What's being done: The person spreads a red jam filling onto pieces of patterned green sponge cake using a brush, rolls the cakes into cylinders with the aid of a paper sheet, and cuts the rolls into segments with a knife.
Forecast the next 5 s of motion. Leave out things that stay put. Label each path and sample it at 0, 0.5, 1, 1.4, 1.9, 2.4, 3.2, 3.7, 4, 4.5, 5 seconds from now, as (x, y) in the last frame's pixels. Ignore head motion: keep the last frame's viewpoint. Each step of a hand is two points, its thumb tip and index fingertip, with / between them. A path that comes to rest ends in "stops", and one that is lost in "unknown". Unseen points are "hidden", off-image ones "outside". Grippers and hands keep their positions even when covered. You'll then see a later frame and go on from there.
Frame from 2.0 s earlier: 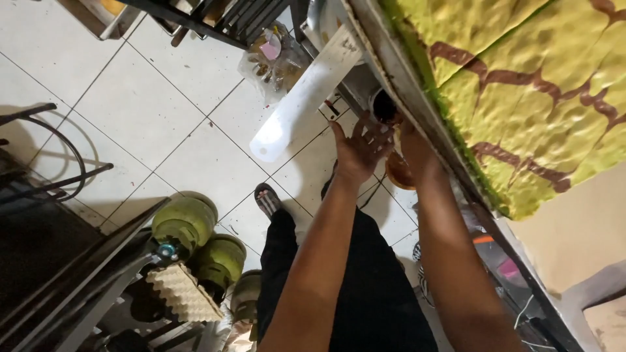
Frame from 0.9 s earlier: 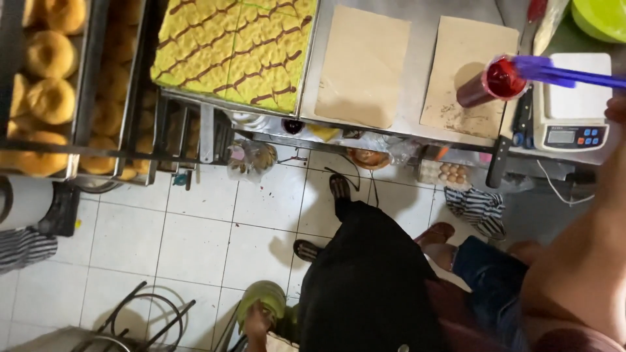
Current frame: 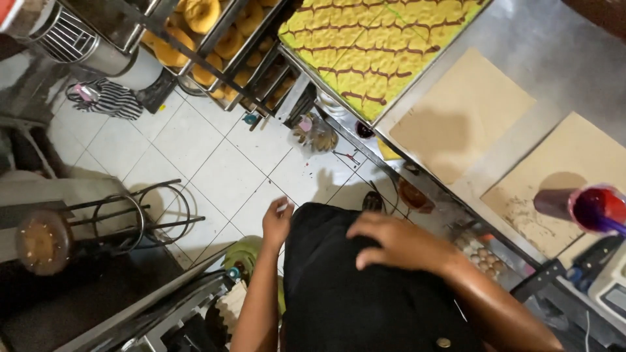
green patterned sponge cake piece: (383, 68) (383, 68) (383, 68) (378, 71) (379, 71) (370, 26) (447, 121) (447, 140) (452, 143) (450, 135) (448, 131)
left hand: (291, 203)/(285, 199) (313, 37)/(304, 19) (297, 25)/(298, 8) (287, 29)/(287, 12) (323, 59)/(326, 40) (325, 43)/(347, 53) (429, 62)/(442, 80) (436, 105)/(430, 107) (443, 108)/(437, 107) (436, 118)/(433, 85) (435, 174)/(453, 131)
right hand: (354, 248)/(353, 232) (394, 173)/(399, 158) (394, 94)/(417, 91) (391, 77)/(412, 80) (387, 61)/(400, 71) (360, 48)/(377, 25) (476, 119)/(482, 118) (476, 138)/(480, 138) (483, 140)/(487, 142) (496, 171)/(520, 166) (617, 240)/(617, 224)

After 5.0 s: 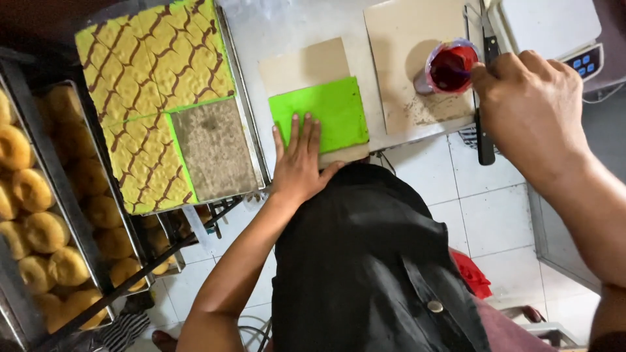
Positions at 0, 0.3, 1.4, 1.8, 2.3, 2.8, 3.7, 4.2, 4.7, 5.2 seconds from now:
purple plastic spatula: (468, 71) (461, 68) (483, 81) (506, 78) (387, 102) (372, 129) (334, 114) (327, 112) (299, 114) (320, 125)
left hand: (346, 162)/(319, 119) (380, 133)/(352, 92) (450, 129)/(430, 80) (420, 142)/(409, 95) (315, 190)/(316, 167) (313, 199)/(314, 168) (315, 202)/(315, 169) (314, 201)/(314, 168) stops
right hand: (496, 82)/(482, 74) (510, 76)/(504, 79) (538, 71)/(521, 80) (536, 72)/(536, 69) (407, 119)/(407, 117) (392, 153)/(390, 151) (357, 134)/(352, 125) (342, 134)/(337, 126) (320, 130)/(316, 129) (338, 128)/(331, 131)

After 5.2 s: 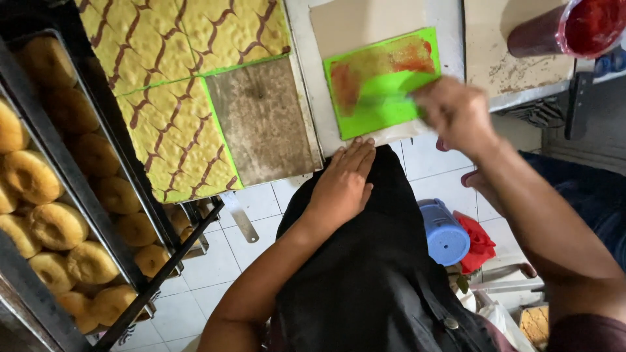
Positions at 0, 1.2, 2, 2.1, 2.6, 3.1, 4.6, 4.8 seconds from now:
purple plastic spatula: (393, 97) outside outside (622, 57) (440, 90) (428, 96) (365, 133) (379, 119)
left hand: (369, 184)/(374, 149) (499, 167)/(500, 113) (548, 127)/(552, 50) (539, 133)/(542, 62) (386, 182)/(387, 155) (372, 193)/(376, 150) (368, 196)/(374, 150) (368, 197)/(374, 151)
right hand: (417, 100)/(407, 105) outside outside outside (465, 109)/(468, 107) (445, 128)/(449, 124) (393, 133)/(393, 136) (404, 130)/(411, 138)

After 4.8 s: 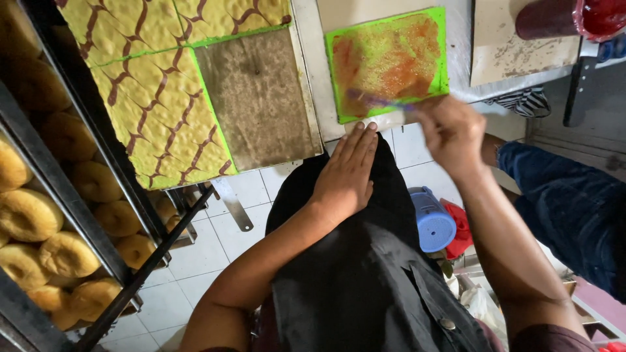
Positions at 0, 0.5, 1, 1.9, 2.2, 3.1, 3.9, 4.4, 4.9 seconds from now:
purple plastic spatula: (381, 102) (459, 45) (380, 64) (460, 111) (449, 62) (452, 107) (380, 81) (441, 46) (461, 45)
right hand: (408, 113)/(415, 122) (467, 76)/(473, 70) (396, 91)/(396, 90) (473, 127)/(486, 112) (485, 78)/(489, 74) (461, 123)/(473, 114) (391, 108)/(395, 107) (446, 79)/(449, 75) (467, 79)/(468, 71)

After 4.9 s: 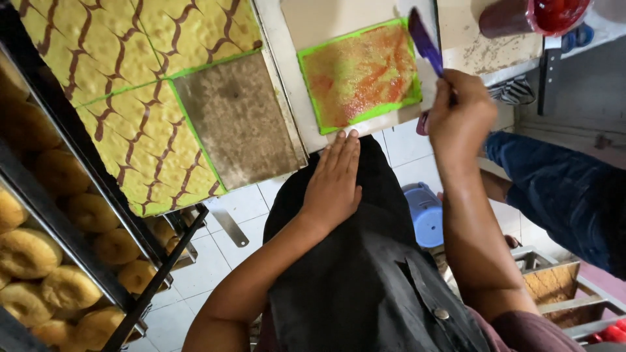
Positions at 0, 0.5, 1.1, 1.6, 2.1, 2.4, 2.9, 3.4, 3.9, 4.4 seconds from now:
purple plastic spatula: (429, 50) (313, 87) (362, 136) (372, 118) (619, 24) (563, 5) (613, 21) stops
brown paper sheet: (338, 20) (338, 20) (338, 20) (338, 20) (338, 20) (338, 20) (342, 14) (342, 7) (349, 11) (347, 12)
right hand: (439, 82)/(439, 75) (346, 113)/(340, 104) (388, 133)/(385, 133) (406, 135)/(401, 131) outside (583, 16)/outside (396, 123)/(401, 121) (394, 116)/(398, 112) (395, 117)/(393, 120) (391, 83)/(392, 82)

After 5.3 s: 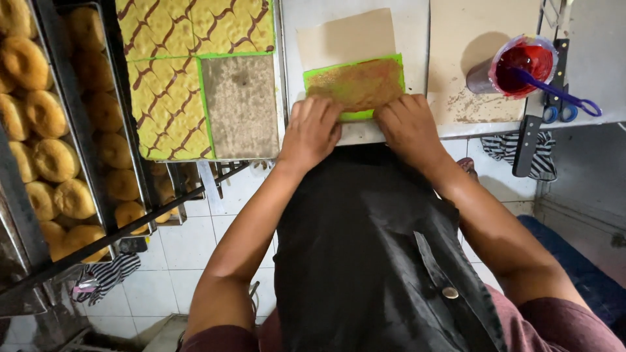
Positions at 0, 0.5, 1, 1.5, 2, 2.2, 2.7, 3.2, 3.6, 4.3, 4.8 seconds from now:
green patterned sponge cake piece: (354, 88) (357, 83) (356, 82) (356, 82) (356, 81) (357, 82) (356, 84) (357, 85) (356, 85) (351, 55) (351, 60)
brown paper sheet: (346, 43) (348, 38) (348, 39) (349, 38) (347, 38) (349, 37) (349, 39) (349, 39) (347, 39) (349, 29) (350, 29)
left hand: (342, 119)/(339, 105) (342, 127)/(351, 122) (342, 123)/(354, 112) (343, 122)/(353, 115) (340, 122)/(350, 117) (339, 121)/(350, 116) (329, 122)/(337, 117) (326, 122)/(331, 118) (320, 118)/(327, 116) (307, 66)/(316, 49) (303, 77)/(318, 63)
right hand: (373, 114)/(380, 114) (377, 119)/(371, 116) (375, 120)/(364, 110) (373, 121)/(361, 112) (373, 115)/(362, 114) (374, 115)/(362, 115) (374, 114)/(359, 114) (386, 107)/(375, 107) (391, 102)/(384, 105) (385, 52)/(380, 47) (384, 64)/(380, 53)

